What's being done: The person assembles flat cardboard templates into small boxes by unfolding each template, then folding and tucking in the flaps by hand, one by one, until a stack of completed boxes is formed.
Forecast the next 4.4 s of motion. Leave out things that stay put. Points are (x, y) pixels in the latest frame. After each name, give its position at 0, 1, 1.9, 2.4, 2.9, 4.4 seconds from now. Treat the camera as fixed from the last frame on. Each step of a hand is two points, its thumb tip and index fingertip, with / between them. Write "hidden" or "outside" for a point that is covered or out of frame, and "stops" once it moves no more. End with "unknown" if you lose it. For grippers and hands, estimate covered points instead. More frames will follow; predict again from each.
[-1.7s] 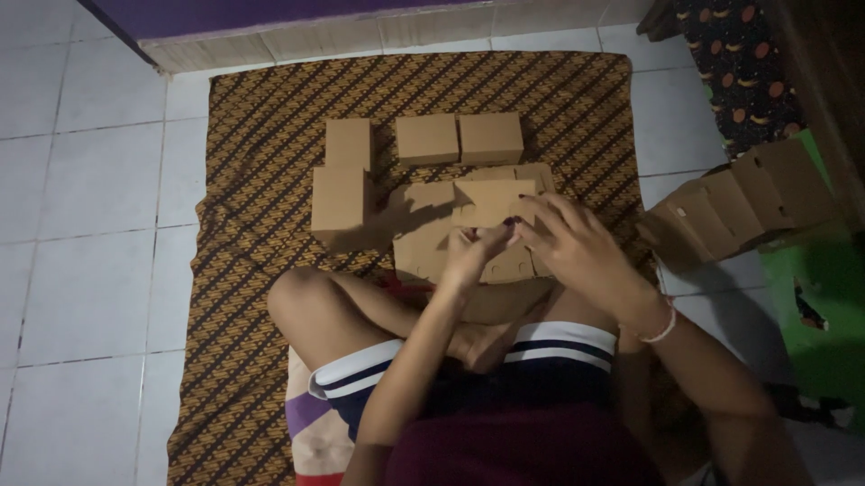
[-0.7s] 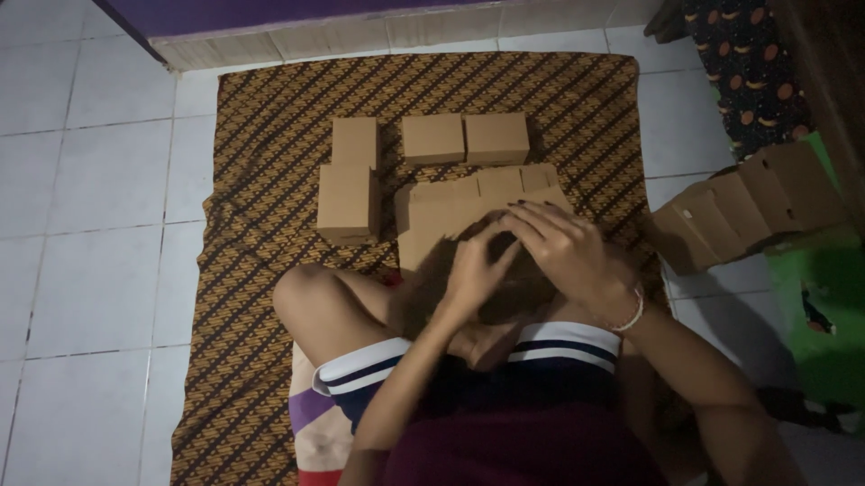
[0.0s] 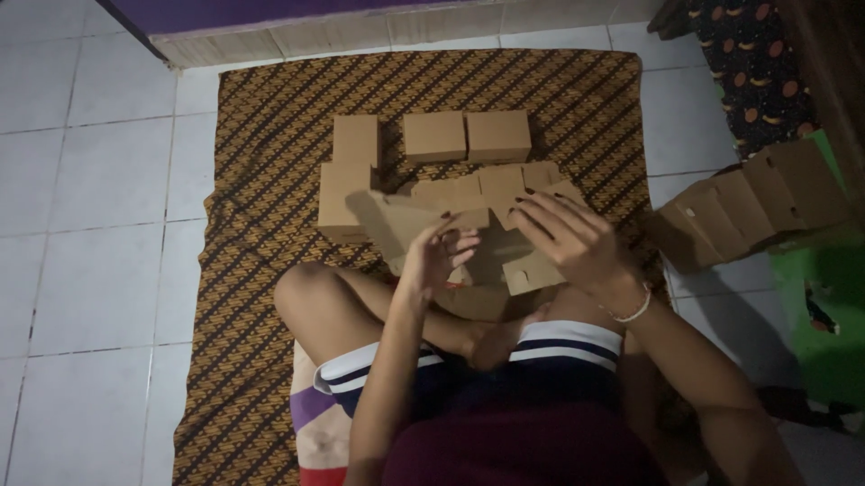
brown cardboard folding box: (473, 236) (497, 226) (480, 234) (472, 237) (466, 236) (461, 193)
left hand: (439, 218)/(463, 225) (490, 248)/(503, 219) (475, 278)/(479, 226) (432, 292)/(433, 255) (445, 280)/(440, 257) (396, 199)/(403, 193)
right hand: (520, 209)/(519, 210) (515, 181)/(516, 182) (508, 201)/(511, 200) (507, 207)/(509, 207) (512, 213)/(505, 208) (574, 201)/(580, 157)

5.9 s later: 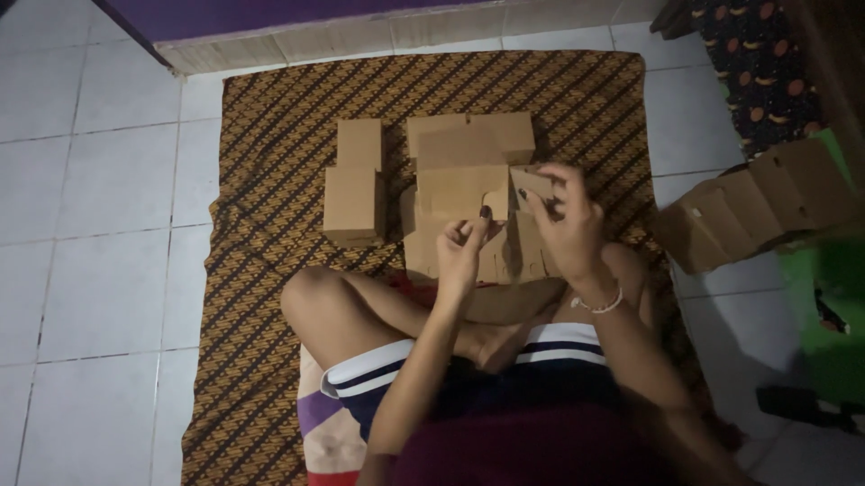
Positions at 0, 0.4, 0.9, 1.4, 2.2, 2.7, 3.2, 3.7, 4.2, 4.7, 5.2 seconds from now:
brown cardboard folding box: (470, 182) (462, 177) (470, 211) (459, 213) (483, 233) (491, 227) (485, 213) (484, 210) (484, 210) (479, 207) (465, 197)
left hand: (488, 217)/(488, 222) (467, 209)/(468, 219) (479, 208)/(474, 206) (493, 215)/(482, 216) (512, 233)/(484, 211) (494, 224)/(498, 225) (489, 218)/(494, 214) (490, 217)/(498, 219) (487, 218)/(499, 229) (493, 224)/(494, 219) (487, 214)/(478, 215)
right hand: (528, 190)/(543, 168) (529, 197)/(522, 198) (502, 222)/(500, 211) (501, 216)/(500, 203) (512, 202)/(511, 196) (512, 200)/(511, 193) (514, 201)/(512, 198) (512, 204)/(512, 204) (510, 209)/(509, 209) (512, 210)/(513, 210) (503, 224)/(502, 216)

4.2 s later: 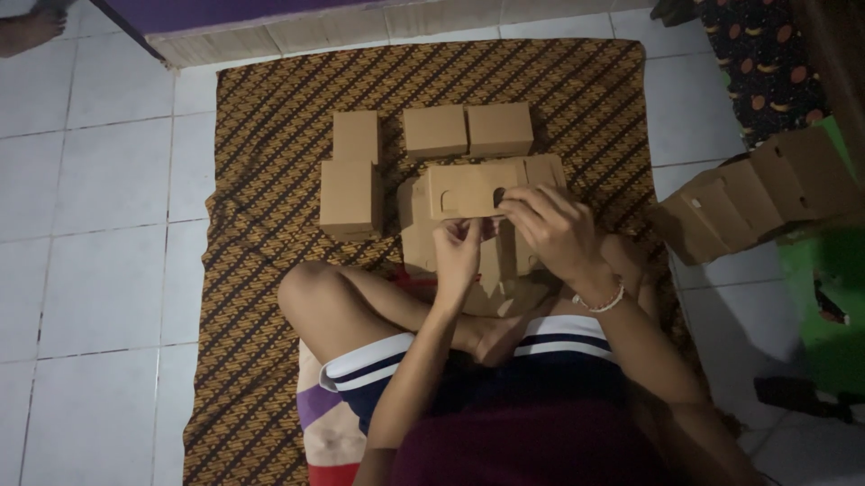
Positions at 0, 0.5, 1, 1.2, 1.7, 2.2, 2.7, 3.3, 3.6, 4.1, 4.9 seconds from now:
brown cardboard folding box: (480, 205) (475, 203) (460, 192) (456, 192) (442, 190) (448, 190) (506, 259) (486, 232) (466, 225) (466, 232) (456, 223)
left hand: (483, 214)/(495, 225) (490, 219)/(490, 214) (483, 209)/(474, 211) (480, 200)/(471, 204) (464, 194)/(453, 202) (472, 195)/(450, 194) (511, 242)/(499, 252) (509, 242)/(511, 250) (503, 240)/(509, 238) (501, 232)/(502, 227) (490, 227)/(497, 235)
right hand: (506, 204)/(505, 204) (508, 206)/(509, 205) (499, 219)/(498, 211) (505, 229)/(494, 210) (484, 267)/(508, 252) (513, 236)/(520, 236) (523, 242)/(529, 240) (512, 212)/(525, 222) (513, 218)/(526, 222) (505, 222)/(524, 224) (499, 221)/(517, 221)

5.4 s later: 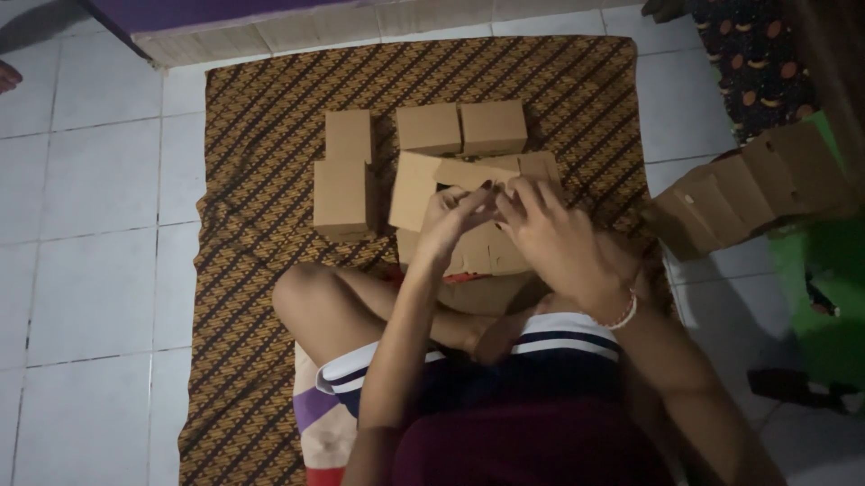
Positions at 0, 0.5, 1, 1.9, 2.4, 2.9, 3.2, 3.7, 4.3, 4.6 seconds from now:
brown cardboard folding box: (449, 193) (459, 184) (486, 166) (500, 208) (495, 202) (506, 204) stops
left hand: (487, 193)/(486, 206) (477, 183)/(455, 199) (422, 160)/(412, 174) (520, 198)/(519, 201) (514, 199)/(506, 197) (521, 203)/(513, 202) (514, 204)/(506, 203) (514, 208)/(509, 198) stops
right hand: (504, 221)/(508, 201) (544, 216)/(539, 181) (576, 183)/(622, 135) (570, 178)/(565, 180) (553, 177)/(557, 175) (563, 177)/(569, 176) (546, 187)/(556, 188) (542, 186)/(549, 190) (537, 189)/(542, 191) (528, 198)/(536, 203)

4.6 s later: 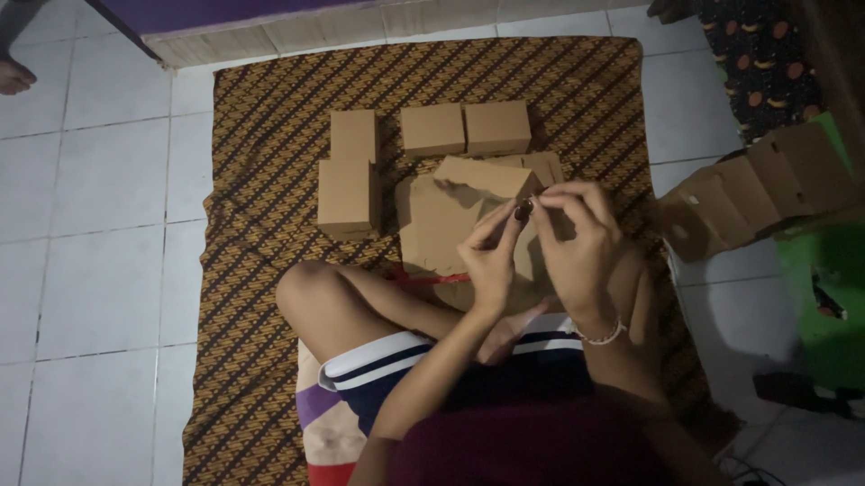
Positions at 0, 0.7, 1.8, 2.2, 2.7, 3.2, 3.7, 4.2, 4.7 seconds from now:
brown cardboard folding box: (503, 209) (493, 205) (513, 181) (501, 190) (492, 206) (476, 218) (476, 212) (485, 218) (490, 215)
left hand: (518, 214)/(509, 200) (504, 212)/(493, 194) (413, 240)/(418, 218) (425, 247)/(439, 232) (433, 231)/(467, 220) (432, 225)/(461, 219) (431, 220)/(463, 214) (443, 246)/(466, 230) (452, 249)/(470, 233)
right hand: (531, 199)/(539, 204) (517, 219)/(506, 210) (595, 181)/(632, 142) (577, 199)/(610, 150) (554, 246)/(552, 222) (542, 262)/(519, 254) (536, 255)/(524, 232) (534, 243)/(544, 200) (548, 233)/(561, 159)

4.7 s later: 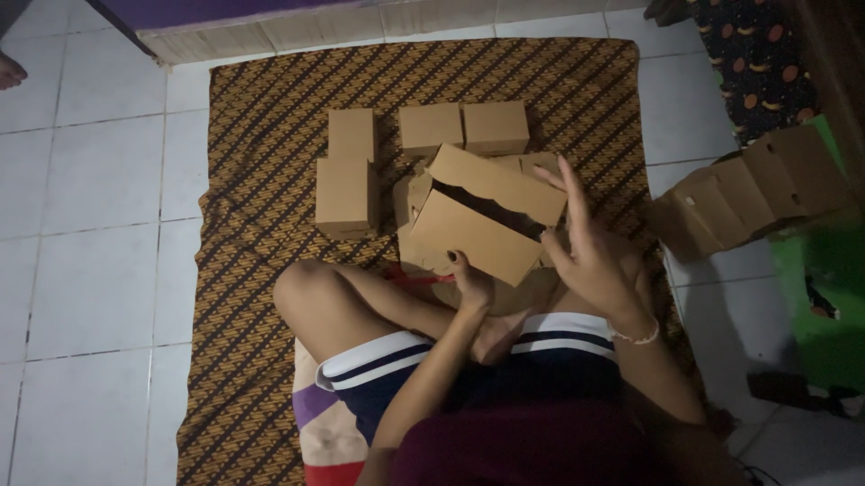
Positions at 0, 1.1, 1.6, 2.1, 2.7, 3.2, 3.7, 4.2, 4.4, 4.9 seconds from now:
brown cardboard folding box: (488, 213) (493, 226) (475, 221) (485, 220) (488, 236) (457, 255) (481, 251) (443, 155) (412, 130) (378, 128)
left hand: (449, 247)/(467, 231) (459, 243)/(438, 230) (450, 245)/(461, 221) (460, 238)/(415, 198) (425, 259)/(426, 237) (440, 274)/(400, 238) (426, 285)/(389, 259) (326, 268)/(299, 266) (326, 269)/(302, 271) (328, 261)/(315, 267)
right hand: (547, 231)/(561, 157) (570, 253)/(535, 194) (531, 272)/(515, 220) (519, 262)/(529, 215) (519, 273)/(527, 251) (497, 315)/(522, 262) (509, 289)/(504, 247) (460, 147)/(471, 148) (430, 124)/(442, 126) (394, 117)/(410, 112)

